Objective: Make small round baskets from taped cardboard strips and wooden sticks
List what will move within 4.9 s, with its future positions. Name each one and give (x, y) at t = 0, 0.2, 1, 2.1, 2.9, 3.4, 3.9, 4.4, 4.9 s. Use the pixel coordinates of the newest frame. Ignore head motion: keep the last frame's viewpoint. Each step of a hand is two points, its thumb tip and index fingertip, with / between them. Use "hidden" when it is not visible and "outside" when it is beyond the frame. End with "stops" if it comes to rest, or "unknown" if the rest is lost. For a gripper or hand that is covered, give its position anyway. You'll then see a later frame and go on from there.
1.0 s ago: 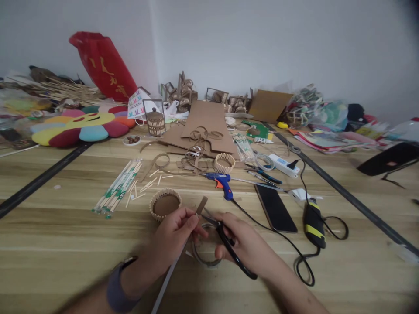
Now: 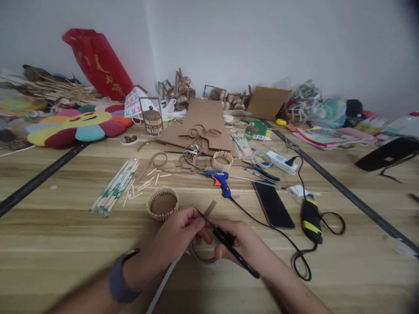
black scissors: (228, 242) (234, 227) (254, 210) (242, 229) (229, 243) (226, 243) (225, 241) (227, 243) (227, 244)
long taped cardboard strip: (172, 266) (174, 261) (188, 242) (201, 200) (196, 177) (196, 177) (197, 179) (200, 182) (201, 186)
left hand: (209, 218)/(208, 227) (212, 213)/(209, 224) (197, 244)/(203, 237) (215, 215)/(207, 188) (205, 209)/(208, 183) (206, 210)/(208, 181) (205, 211)/(207, 182) (208, 215)/(209, 185) (212, 214)/(206, 184)
right hand: (206, 253)/(208, 245) (213, 227)/(219, 229) (235, 208)/(239, 195) (218, 223)/(227, 209) (223, 258)/(204, 236) (220, 254)/(202, 241) (219, 254)/(206, 244) (223, 252)/(207, 243) (217, 254)/(206, 243)

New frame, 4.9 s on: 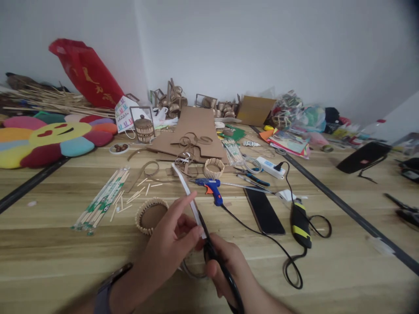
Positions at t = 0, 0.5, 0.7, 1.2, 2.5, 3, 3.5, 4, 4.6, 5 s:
black scissors: (215, 258) (212, 259) (213, 259) (214, 261) (216, 264) stops
long taped cardboard strip: (191, 196) (189, 209) (188, 207) (190, 210) (192, 214) (194, 217) (198, 224) (198, 228) (192, 217) (192, 217)
left hand: (201, 226)/(196, 193) (197, 210)/(189, 228) (196, 213)/(189, 232) (196, 216)/(189, 233) (196, 216)/(189, 234) (197, 217)/(189, 236) (201, 221)/(194, 242) (193, 212)/(188, 233) stops
right hand: (205, 268)/(197, 256) (203, 274)/(196, 258) (206, 279)/(195, 259) (202, 276)/(197, 258) (204, 274)/(195, 257) (182, 284)/(197, 257) (199, 264)/(196, 255) (197, 262)/(194, 258) (202, 266)/(193, 252) (201, 258)/(195, 256)

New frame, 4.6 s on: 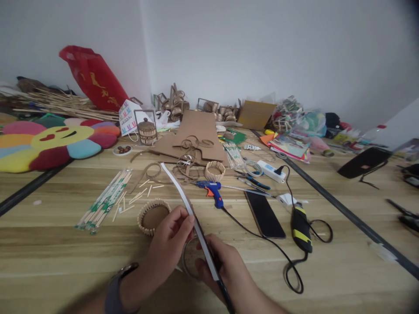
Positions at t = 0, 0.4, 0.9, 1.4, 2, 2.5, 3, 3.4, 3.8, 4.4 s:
long taped cardboard strip: (193, 218) (194, 218) (196, 222) (195, 227) (198, 227) (201, 232) (200, 231) (197, 230) (199, 232) (203, 236)
left hand: (196, 213)/(191, 231) (196, 215)/(191, 232) (200, 219)/(193, 235) (195, 212)/(190, 225) (198, 219)/(192, 235) (203, 224)/(197, 240) (199, 220)/(196, 233) (198, 216)/(192, 234) (200, 219)/(192, 237) (204, 223)/(197, 239)
right hand: (202, 268)/(194, 253) (202, 260)/(196, 257) (197, 255)/(196, 259) (201, 262)/(196, 259) (203, 264)/(198, 258) (201, 263)/(195, 253) (202, 259)/(199, 261) (200, 265)/(195, 256) (200, 261)/(199, 262) (203, 257)/(200, 260)

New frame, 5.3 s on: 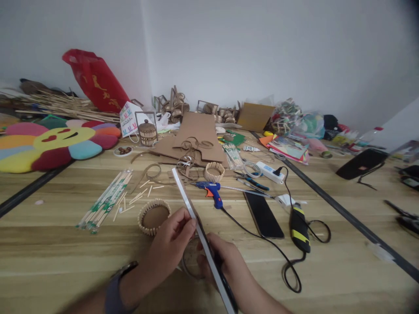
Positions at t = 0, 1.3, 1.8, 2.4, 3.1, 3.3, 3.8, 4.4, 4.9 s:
long taped cardboard strip: (201, 235) (199, 234) (201, 237) (203, 240) (204, 238) (201, 239) (203, 241) stops
left hand: (196, 219)/(190, 234) (196, 217)/(191, 231) (198, 222)/(194, 234) (203, 226)/(199, 237) (201, 223)/(195, 237) (195, 216)/(190, 231) (199, 222)/(194, 237) (202, 226)/(197, 239) (203, 225)/(199, 237)
right hand: (200, 263)/(199, 260) (201, 263)/(194, 257) (200, 258)/(198, 260) (202, 264)/(194, 251) (201, 257)/(199, 259) (199, 262)/(198, 261) (201, 262)/(200, 260) stops

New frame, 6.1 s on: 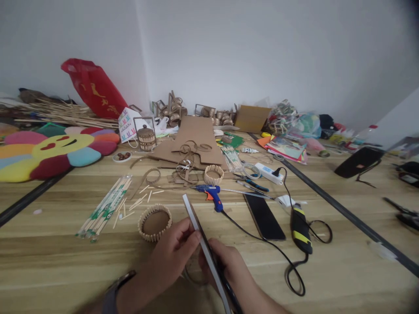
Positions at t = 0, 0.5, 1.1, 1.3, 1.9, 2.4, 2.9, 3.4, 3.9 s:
long taped cardboard strip: (206, 251) (203, 251) (207, 253) (207, 253) (211, 258) (210, 262) (211, 265) (213, 267) (214, 269)
left hand: (201, 231)/(197, 244) (193, 219)/(187, 236) (197, 223)/(191, 241) (198, 223)/(191, 241) (197, 221)/(190, 240) (193, 224)/(189, 243) (198, 229)/(193, 246) (202, 234)/(199, 250) (205, 236)/(201, 252)

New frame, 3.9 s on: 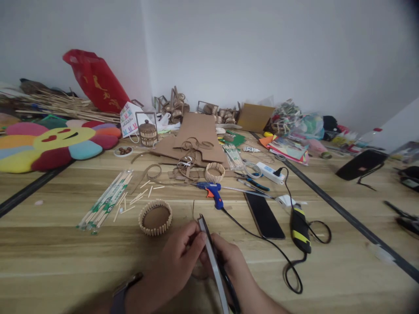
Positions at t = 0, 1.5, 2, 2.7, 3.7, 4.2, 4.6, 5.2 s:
black scissors: (220, 263) (229, 253) (225, 256) (226, 250) (214, 261) (212, 260) stops
long taped cardboard strip: (214, 264) (204, 242) (195, 245) (198, 204) (187, 190) (188, 193) stops
left hand: (206, 232)/(201, 248) (206, 242)/(203, 248) (194, 245)/(193, 258) (204, 236)/(211, 224) (194, 225)/(198, 209) stops
right hand: (200, 253)/(197, 256) (207, 242)/(210, 245) (208, 247)/(209, 253) (211, 233)/(211, 242) (203, 273)/(196, 256) (201, 271)/(193, 252) (200, 272)/(194, 255) (204, 269)/(199, 261)

